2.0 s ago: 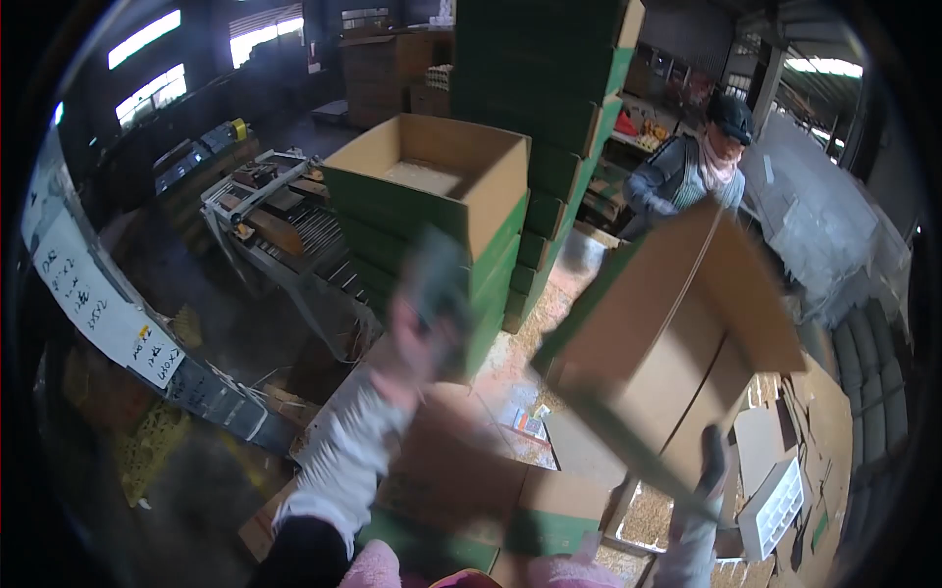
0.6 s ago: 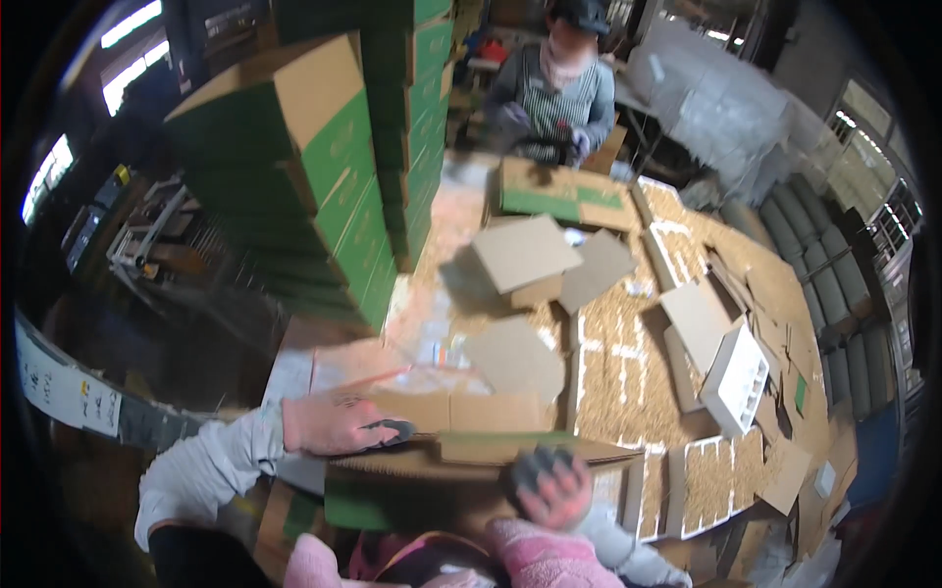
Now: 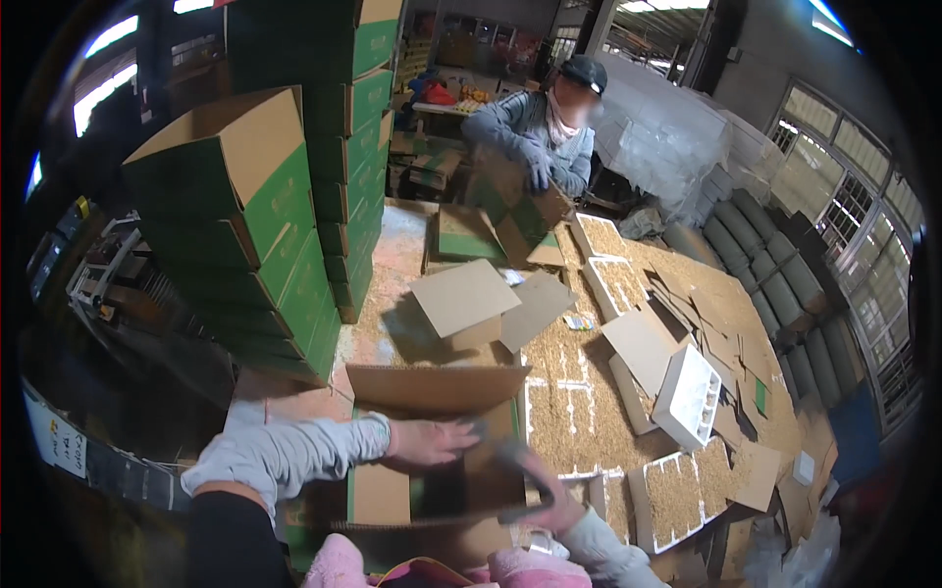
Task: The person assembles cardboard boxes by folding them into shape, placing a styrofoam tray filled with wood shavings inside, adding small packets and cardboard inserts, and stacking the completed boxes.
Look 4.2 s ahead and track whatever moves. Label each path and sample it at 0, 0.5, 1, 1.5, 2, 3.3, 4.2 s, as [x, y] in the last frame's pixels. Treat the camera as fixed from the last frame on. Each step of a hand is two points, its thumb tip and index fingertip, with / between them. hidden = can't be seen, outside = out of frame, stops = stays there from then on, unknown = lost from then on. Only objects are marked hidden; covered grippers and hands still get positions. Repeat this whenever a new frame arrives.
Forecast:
green and brown cardboard box: [437, 456] [405, 449] [353, 494] [347, 503] [386, 490] [476, 529] [485, 462]
foam tray filled with shavings: [562, 426] [562, 426] [562, 426] [556, 436] [531, 381] [466, 519] hidden
cardboard insert sheet: [457, 402] [457, 402] [457, 402] [457, 402] [457, 402] [466, 406] [469, 462]
left hand: [455, 462]/[481, 441] [346, 493]/[328, 427] [319, 456]/[314, 424] [311, 457]/[298, 427] [333, 461]/[326, 429] [400, 408]/[392, 388] [379, 414]/[378, 386]
right hand: [510, 516]/[520, 445] [540, 445]/[525, 416] [552, 464]/[576, 450] [559, 468]/[579, 490] [588, 421]/[582, 411] [518, 412]/[520, 402] [533, 515]/[530, 512]

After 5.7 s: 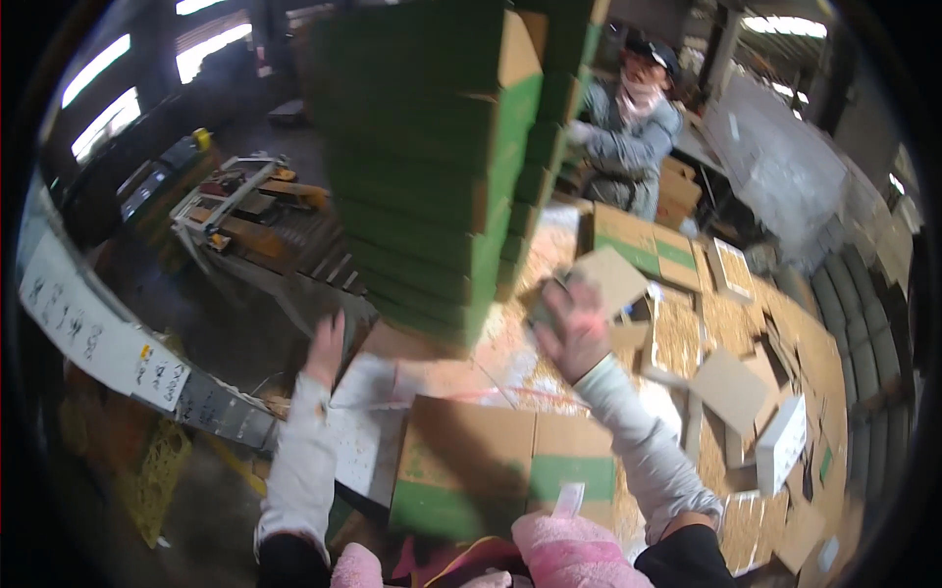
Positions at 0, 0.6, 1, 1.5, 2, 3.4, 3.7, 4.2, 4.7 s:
green and brown cardboard box: [500, 470] [652, 490] [736, 487] [716, 469] [689, 449] [660, 497] [650, 535] [702, 497] [719, 496]
foam tray filled with shavings: [740, 529] [740, 529] [740, 529] [740, 529] [740, 529] [749, 491] [703, 465] [691, 500] [705, 501]
left hand: [336, 337]/[339, 319] [570, 462]/[550, 440] [656, 492]/[651, 478] [708, 463]/[737, 451] [701, 369]/[696, 326] [647, 456]/[647, 427] [687, 446]/[686, 427] [686, 454]/[684, 427] [700, 517]/[723, 502]
right hand: [533, 323]/[550, 281] [648, 460]/[673, 425] [725, 487]/[730, 470] [701, 501]/[688, 493] [713, 479]/[733, 450] [787, 523]/[775, 517] [757, 487]/[746, 479] [726, 503]/[736, 481] [819, 538]/[831, 516]

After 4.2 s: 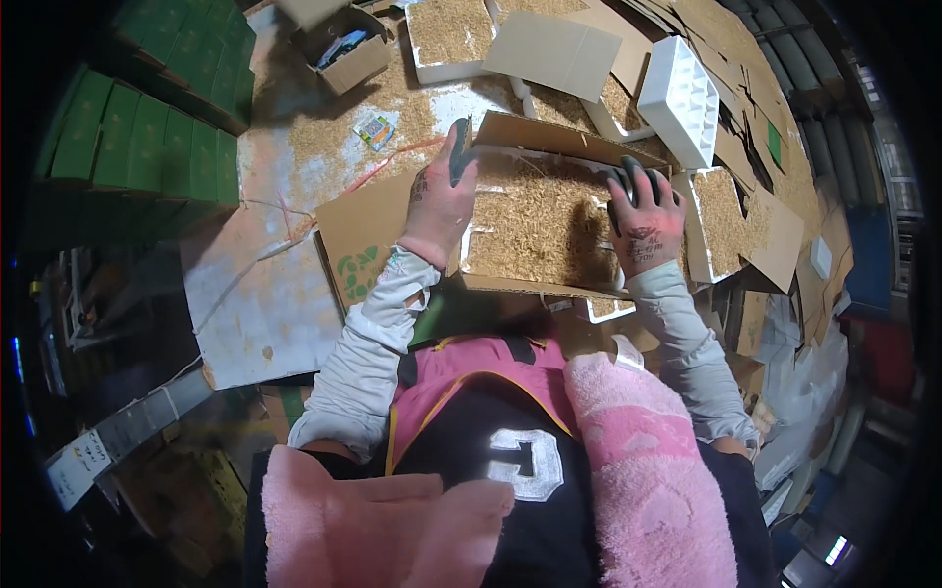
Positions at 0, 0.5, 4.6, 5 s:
green and brown cardboard box: [375, 257] [375, 257] [474, 172] [496, 175]
foam tray filled with shavings: [542, 220] [562, 218] hidden hidden
left hand: [478, 162]/[462, 129] [567, 244]/[596, 214] [423, 164]/[442, 123] [531, 163]/[558, 136]
right hand: [611, 213]/[609, 177] [802, 264]/[810, 235] [593, 237]/[588, 234] [569, 212]/[589, 139]

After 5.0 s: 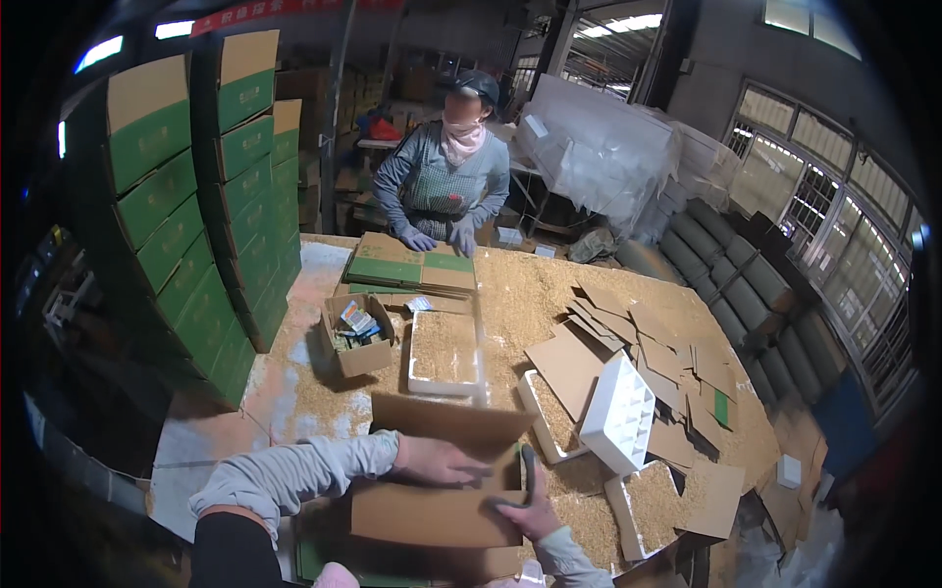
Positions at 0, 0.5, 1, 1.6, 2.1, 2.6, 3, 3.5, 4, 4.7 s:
green and brown cardboard box: [442, 485] [407, 501] [353, 520] [365, 527] [425, 569] [475, 522] [483, 512] stops
foam tray filled with shavings: [586, 522] [586, 522] [586, 522] [575, 546] [470, 485] [478, 513] stops
cardboard insert sheet: [567, 370] [567, 370] [567, 370] [567, 370] [567, 370] [567, 370] [567, 370] [567, 370] [572, 364] [570, 346]
small colorful packet: hidden hidden hidden [463, 457] [463, 457] [463, 457] [465, 464] [480, 411] hidden hidden
left hand: [469, 480]/[495, 460] [328, 558]/[319, 510] [293, 478]/[289, 452] [301, 496]/[297, 470] [430, 467]/[437, 448] [405, 494]/[403, 458] [451, 460]/[454, 446] [455, 416]/[453, 409] [467, 513]/[477, 489] [492, 426]/[495, 400]
right hand: [495, 516]/[521, 461] [530, 474]/[513, 470] [535, 569]/[563, 549] outside [550, 509]/[549, 495] [579, 505]/[587, 479] [524, 500]/[514, 473] [557, 500]/[555, 468] [584, 400]/[589, 387] [579, 378]/[581, 378]

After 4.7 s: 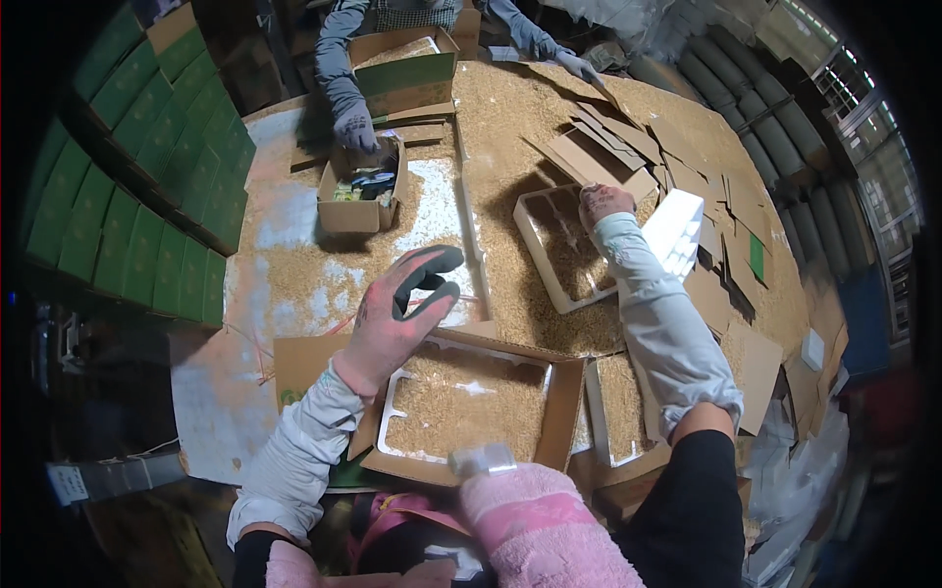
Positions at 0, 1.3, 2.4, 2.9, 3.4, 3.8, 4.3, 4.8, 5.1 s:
green and brown cardboard box: [468, 412] [468, 412] [442, 391] hidden hidden hidden hidden hidden hidden
green and brown cardboard box: [316, 390] [316, 390] [316, 390] [316, 390] [316, 390] [344, 405] [338, 424] [374, 364] [386, 361]
cardboard insert sheet: [571, 162] [312, 188] [435, 391] hidden hidden hidden hidden hidden hidden
cardboard insert sheet: hidden [583, 157] [592, 209] stops
left hand: [450, 294]/[452, 253] [253, 189]/[259, 168] [398, 414]/[372, 361] unknown
right hand: [588, 203]/[590, 203] [647, 170]/[627, 168] [517, 415]/[531, 380] unknown

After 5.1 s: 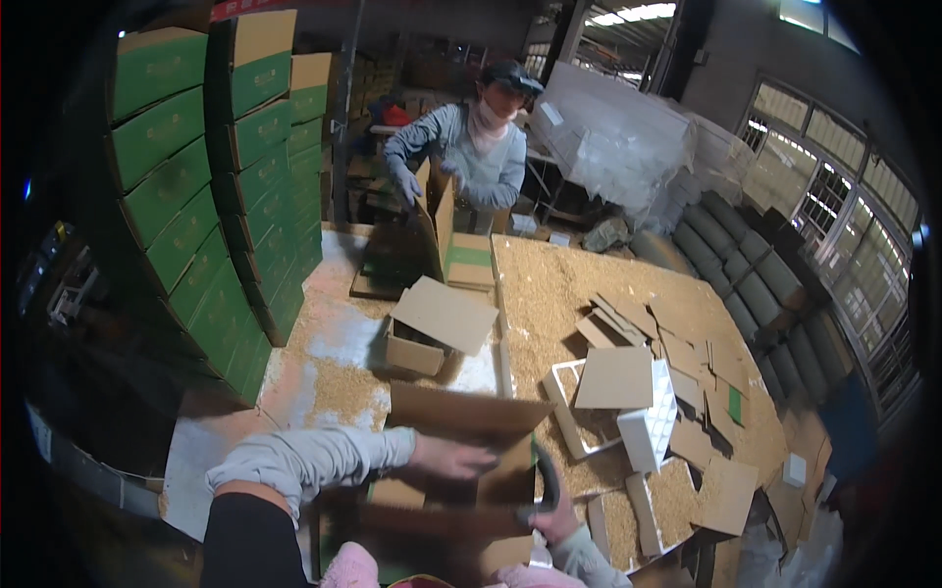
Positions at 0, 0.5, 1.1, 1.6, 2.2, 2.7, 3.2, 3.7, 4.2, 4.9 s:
green and brown cardboard box: [456, 470] [463, 461] [418, 498] [416, 495] [446, 489] [448, 542] [481, 499] [485, 488] stops
foam tray filled with shavings: [586, 412] [586, 412] [568, 409] [559, 383] [510, 349] [483, 470] [480, 488] stops
cardboard insert sheet: [614, 378] [614, 378] [611, 389] [565, 361] [532, 312] [487, 425] [493, 454] [606, 421] [583, 424] [610, 430]
small colorful packet: hidden hidden hidden hidden hidden hidden hidden hidden [437, 328] [475, 410]
bunch of small colorful packets: hidden hidden hidden hidden hidden hidden hidden [448, 331] [443, 331] [493, 403]
left hand: [477, 469]/[496, 458] [378, 507]/[367, 457] [344, 472]/[340, 444] [351, 468]/[346, 441] [396, 445]/[388, 424] [395, 434]/[403, 423] [416, 434]/[411, 417] [438, 338]/[434, 320] [427, 329]/[422, 312] [463, 398]/[457, 390]
right hand: [509, 514]/[540, 459] [556, 462]/[546, 443] [605, 430]/[621, 441] [585, 400]/[600, 411] [581, 375]/[574, 375] [564, 457]/[559, 446] [534, 476]/[548, 452] [639, 422]/[630, 419] [627, 431]/[618, 428] [639, 460]/[634, 448]

